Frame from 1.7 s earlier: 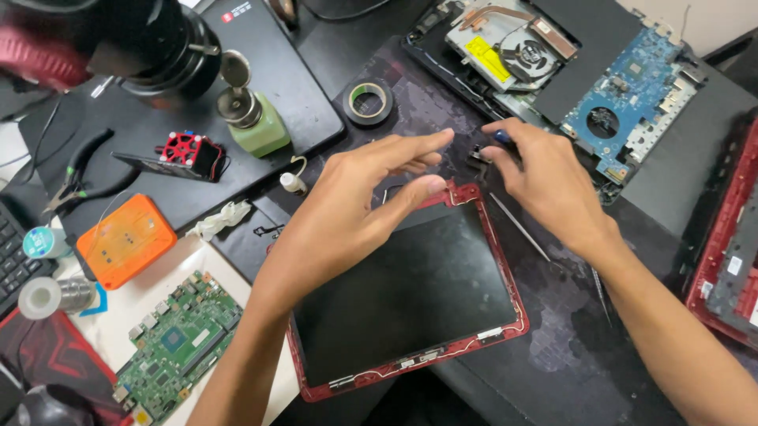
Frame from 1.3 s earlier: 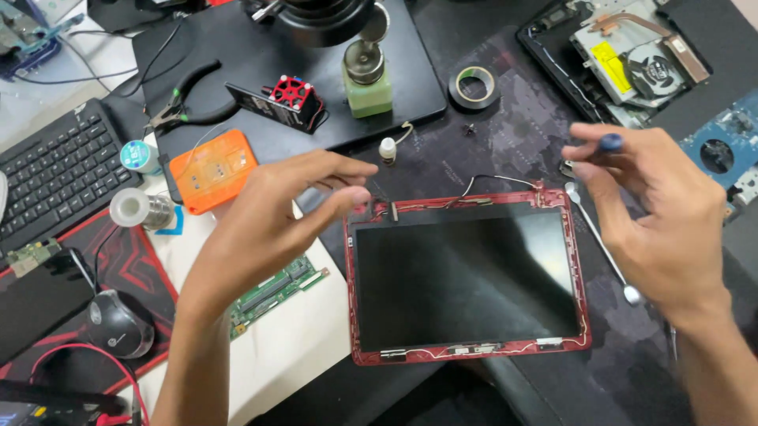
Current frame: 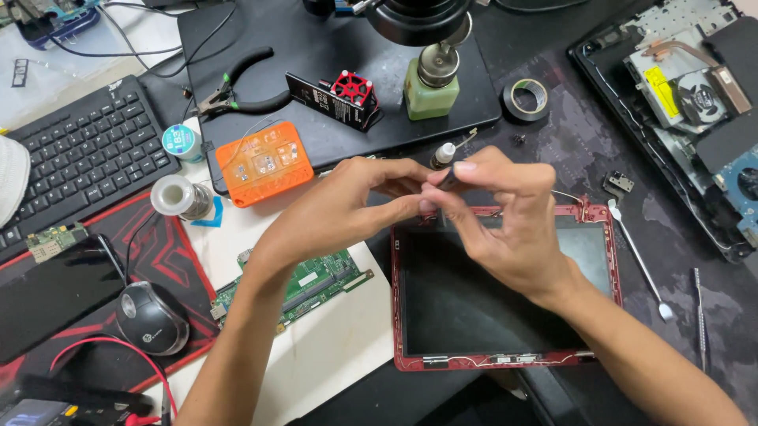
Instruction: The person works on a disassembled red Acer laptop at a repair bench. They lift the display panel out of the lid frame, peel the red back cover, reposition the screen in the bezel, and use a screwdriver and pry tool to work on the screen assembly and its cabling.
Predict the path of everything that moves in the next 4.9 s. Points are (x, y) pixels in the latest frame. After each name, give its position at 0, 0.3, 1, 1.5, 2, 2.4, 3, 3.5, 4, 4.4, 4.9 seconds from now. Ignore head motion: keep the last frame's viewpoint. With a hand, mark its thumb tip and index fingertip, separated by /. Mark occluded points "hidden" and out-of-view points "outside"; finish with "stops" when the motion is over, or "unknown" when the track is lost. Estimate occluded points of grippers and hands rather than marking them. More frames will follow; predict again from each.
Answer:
black and blue precision screwdriver: (449, 180) (448, 181) (526, 174) (560, 175) (554, 177) (551, 174) (560, 182) (568, 181) (730, 140) (740, 136) (726, 133)
left hand: (428, 205)/(440, 184) (401, 224)/(405, 176) (480, 190)/(506, 152) (497, 194)/(533, 172) (500, 197)/(512, 187) (543, 211)/(541, 159) (537, 216)/(521, 172) (499, 227)/(498, 192) (534, 194)/(527, 188) (571, 146)/(574, 138) (580, 135)/(586, 125)
right hand: (439, 196)/(482, 158) (445, 196)/(478, 156) (512, 189)/(564, 170) (542, 198)/(599, 168) (552, 190)/(582, 172) (556, 180)/(600, 164) (551, 206)/(596, 177) (579, 190)/(618, 161) (753, 128)/outside (752, 115)/outside (733, 120)/outside

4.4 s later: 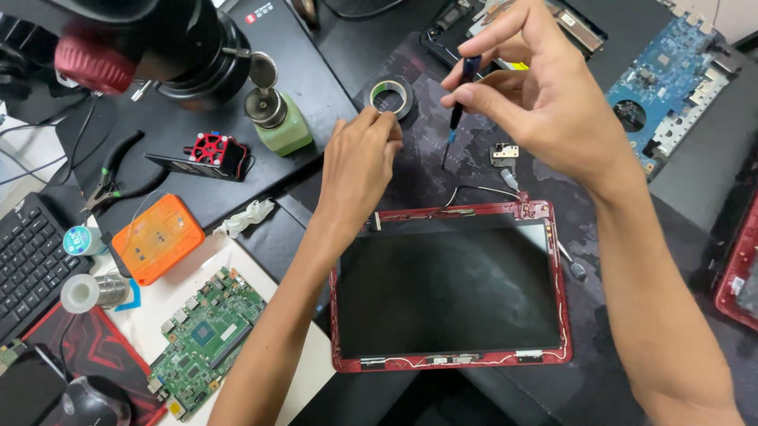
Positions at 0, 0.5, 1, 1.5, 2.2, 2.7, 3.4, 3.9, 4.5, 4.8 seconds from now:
black and blue precision screwdriver: (457, 111) (457, 108) (578, 39) (510, 129) (396, 161) (300, 203) (299, 196) (279, 193) (271, 206) (275, 193)
small bottle with white cap: (313, 176) (313, 176) (313, 176) (313, 176) (252, 223) (242, 246) hidden hidden hidden hidden
left hand: (393, 144)/(390, 137) (390, 134)/(392, 123) (415, 169)/(413, 157) (341, 168)/(339, 155) (250, 235)/(226, 223) (247, 264)/(219, 233) (279, 225)/(284, 191) (300, 214)/(300, 200) (308, 226)/(292, 200) (303, 222)/(289, 199)
right hand: (459, 89)/(474, 49) (459, 94)/(470, 58) (584, 61)/(588, 19) (509, 141)/(499, 118) (397, 166)/(398, 140) (316, 201)/(327, 168) (294, 208)/(314, 176) (278, 206)/(284, 184) (278, 230)/(284, 191) (287, 221)/(290, 186)

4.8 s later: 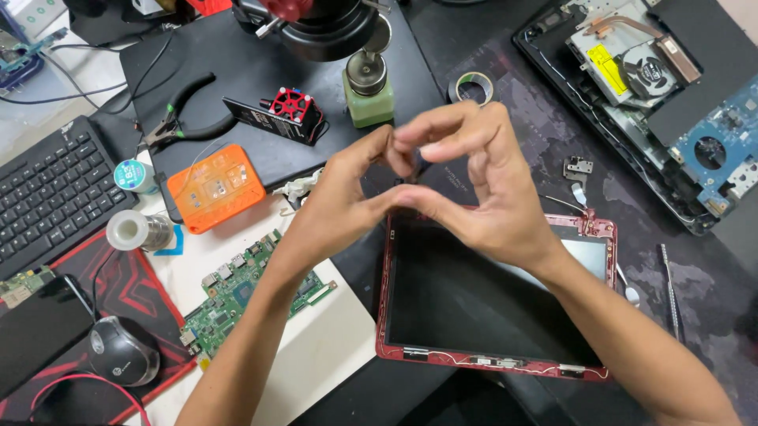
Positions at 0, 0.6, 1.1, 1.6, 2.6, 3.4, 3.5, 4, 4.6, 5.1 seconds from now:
black and blue precision screwdriver: (417, 159) (425, 161) (538, 107) (475, 164) (530, 113) (517, 133) (506, 151) (497, 182) (541, 151) (661, 153)
metal laptop hinge: (410, 189) (410, 189) (410, 189) (410, 189) (410, 189) (413, 192) (413, 192) (437, 183) (475, 161) (591, 160)
left hand: (421, 195)/(405, 169) (392, 214)/(396, 187) (418, 187)/(416, 185) (430, 169)/(444, 182) (419, 165)/(425, 148) (411, 182)/(407, 172) (413, 182)/(408, 173) (426, 196)/(448, 182) (451, 206)/(486, 173) (493, 238)/(513, 202)
right hand: (416, 190)/(442, 154) (431, 168)/(458, 127) (542, 106)/(564, 49) (447, 183)/(450, 164) (497, 127)/(505, 116) (487, 137)/(484, 129) (471, 156)/(471, 149) (453, 198)/(436, 195) (491, 186)/(487, 174) (625, 169)/(644, 159)

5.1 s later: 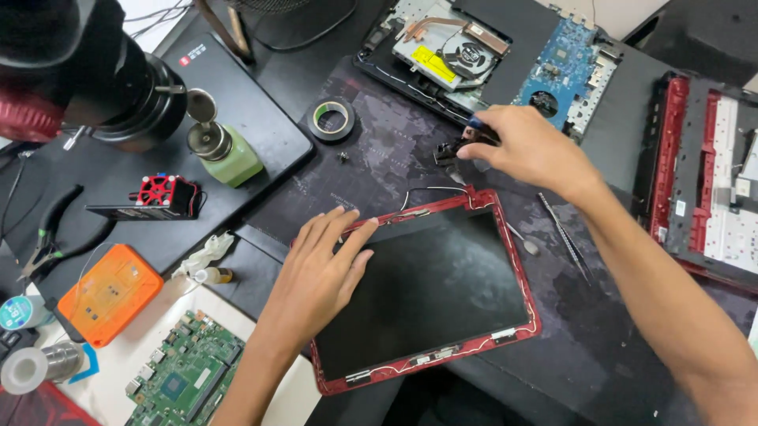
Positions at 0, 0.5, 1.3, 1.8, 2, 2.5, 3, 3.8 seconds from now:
red laptop lid with display panel: (418, 292) (418, 292) (418, 292) (418, 292) (418, 292) (413, 294) (412, 293) (421, 313)
black and blue precision screwdriver: (483, 130) (465, 139) (702, 149) (637, 223) (584, 249) (602, 285) (597, 322) (529, 288)
metal laptop hinge: (445, 157) (519, 167) (625, 181) (625, 172) stops
metal laptop hinge: (451, 148) (515, 154) (615, 162) (620, 157) stops
silver metal pry tool: (509, 227) (509, 227) (509, 227) (509, 227) (509, 227) (555, 241) (586, 211) (586, 211)
metal tweezers: (564, 234) (564, 234) (564, 234) (604, 227) (602, 214) stops
left hand: (367, 257)/(369, 220) (422, 257)/(431, 225) (452, 236)/(445, 192) (434, 256)/(409, 203) (435, 255)/(405, 207) (426, 257)/(389, 218) (423, 246)/(382, 211) (387, 277)/(345, 266)
right hand: (462, 153)/(476, 138) (456, 166)/(463, 138) (645, 182)/(665, 149) (602, 234)/(624, 214) (555, 253)/(567, 228) (587, 294)/(601, 283) (566, 315)/(572, 297) (502, 292)/(496, 278)

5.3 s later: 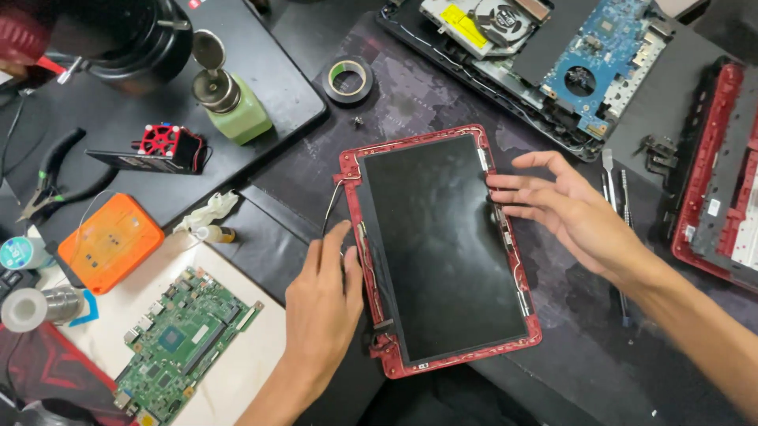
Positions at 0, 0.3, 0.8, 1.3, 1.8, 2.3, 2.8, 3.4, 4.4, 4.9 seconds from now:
red laptop lid with display panel: (439, 251) (434, 254) (427, 247) (423, 248) (424, 248) (437, 243) (438, 247) (433, 247) (435, 270) (429, 246)
black and blue precision screwdriver: (623, 290) (623, 290) (623, 290) (623, 290) (623, 290) (623, 290) (632, 248) (609, 236) (482, 224) (549, 287)
left hand: (355, 253)/(348, 228) (367, 277)/(364, 245) (360, 270)/(357, 252) (364, 276)/(358, 249) (371, 295)/(359, 243) (377, 269)/(365, 231) (404, 279)/(395, 243) (403, 293)/(394, 250) (366, 367)/(408, 317) (374, 227)/(373, 181)
right hand: (527, 191)/(517, 167) (520, 178)/(504, 162) (499, 172)/(468, 154) (488, 182)/(463, 169) (542, 176)/(516, 150) (608, 253)/(621, 232) (613, 251)/(632, 230) (604, 241)/(619, 230) (465, 232)/(450, 202) (521, 290)/(527, 281)

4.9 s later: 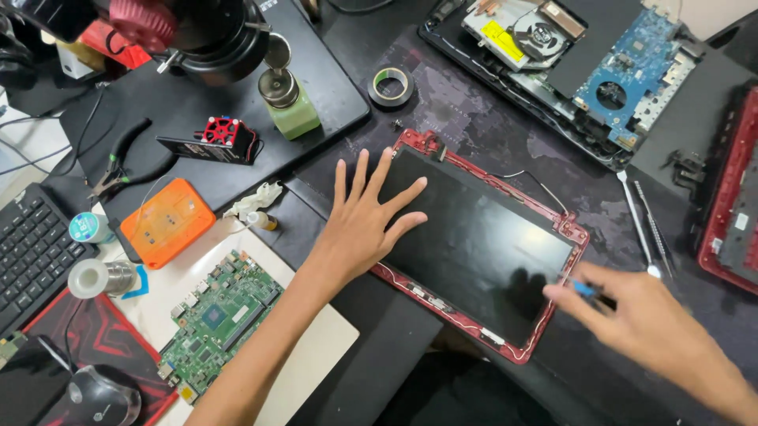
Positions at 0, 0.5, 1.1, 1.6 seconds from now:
black and blue precision screwdriver: (589, 292) (493, 157) (414, 85) (399, 90)
left hand: (420, 223)/(421, 181) (395, 207)/(404, 183) (392, 203)/(401, 177) (393, 203)/(401, 177)
right hand: (557, 297)/(563, 289) (514, 191)/(487, 144) (436, 94)/(466, 61) (412, 105)/(435, 74)

